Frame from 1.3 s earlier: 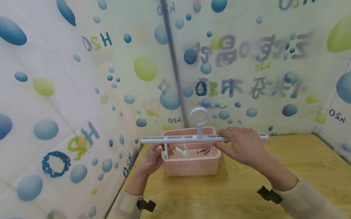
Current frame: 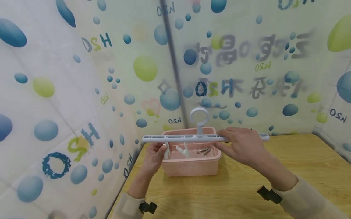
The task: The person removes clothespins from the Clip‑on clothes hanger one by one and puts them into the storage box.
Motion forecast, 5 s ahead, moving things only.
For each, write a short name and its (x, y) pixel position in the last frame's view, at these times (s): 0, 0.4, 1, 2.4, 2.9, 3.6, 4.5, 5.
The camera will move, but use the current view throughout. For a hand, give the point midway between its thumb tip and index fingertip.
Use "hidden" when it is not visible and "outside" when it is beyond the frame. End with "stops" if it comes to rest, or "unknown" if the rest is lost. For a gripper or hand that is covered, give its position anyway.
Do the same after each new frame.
left hand: (164, 145) (166, 145) (166, 145) (164, 145) (165, 144) (165, 145) (169, 149) (170, 150)

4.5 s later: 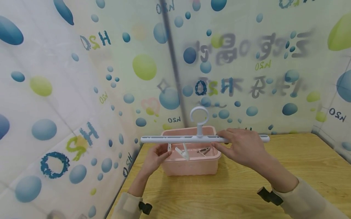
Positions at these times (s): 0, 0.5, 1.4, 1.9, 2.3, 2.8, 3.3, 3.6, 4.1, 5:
left hand: (168, 148) (170, 150) (170, 149) (170, 148) (172, 148) (173, 148) (175, 149) stops

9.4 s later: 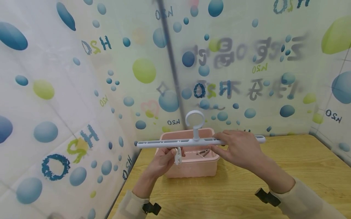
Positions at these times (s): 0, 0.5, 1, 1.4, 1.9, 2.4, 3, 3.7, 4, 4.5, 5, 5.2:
white clip-on clothes hanger: (196, 141) (197, 140) (197, 140) (197, 138) (196, 138) (196, 138) (198, 136) stops
white clothespin: (178, 156) (179, 154) (180, 153) (180, 151) (181, 149) (180, 148) (181, 145) stops
left hand: (175, 149) (177, 147) (178, 145) (178, 143) (177, 144) (177, 145) (179, 146) (177, 144) stops
right hand: (209, 144) (210, 143) (210, 142) (210, 141) (209, 141) (209, 141) (210, 139) stops

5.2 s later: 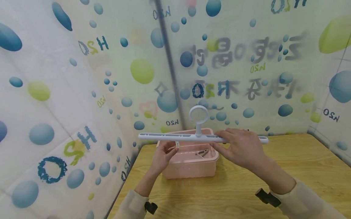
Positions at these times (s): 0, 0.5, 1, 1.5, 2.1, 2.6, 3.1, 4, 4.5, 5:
white clip-on clothes hanger: (199, 137) (199, 137) (199, 137) (199, 137) (198, 137) (198, 137) (198, 139) (195, 144) (195, 150) (196, 160)
white clothespin: (177, 145) (176, 147) (184, 159) stops
left hand: (175, 144) (174, 145) (173, 145) (176, 145) (177, 149) (180, 151) (179, 144) (179, 147) (180, 154) (181, 163)
right hand: (211, 140) (211, 141) (211, 141) (211, 140) (211, 140) (211, 140) (210, 142) (206, 145) (204, 153) (206, 162)

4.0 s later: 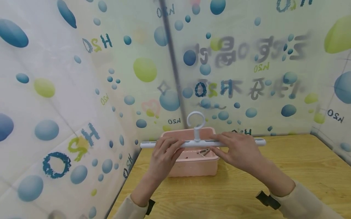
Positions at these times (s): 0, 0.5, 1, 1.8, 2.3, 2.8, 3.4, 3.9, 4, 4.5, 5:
white clip-on clothes hanger: (197, 143) (197, 149) (198, 159) (200, 177) (201, 183) (202, 188) (203, 196) (203, 200) (204, 201) (204, 204) (205, 206)
left hand: (182, 145) (182, 152) (183, 161) (186, 179) (187, 185) (188, 189) (190, 197) (190, 202) (190, 202) (190, 204) (191, 206)
right hand: (208, 144) (206, 152) (208, 161) (210, 179) (210, 186) (210, 190) (211, 199) (211, 204) (211, 204) (211, 206) (212, 210)

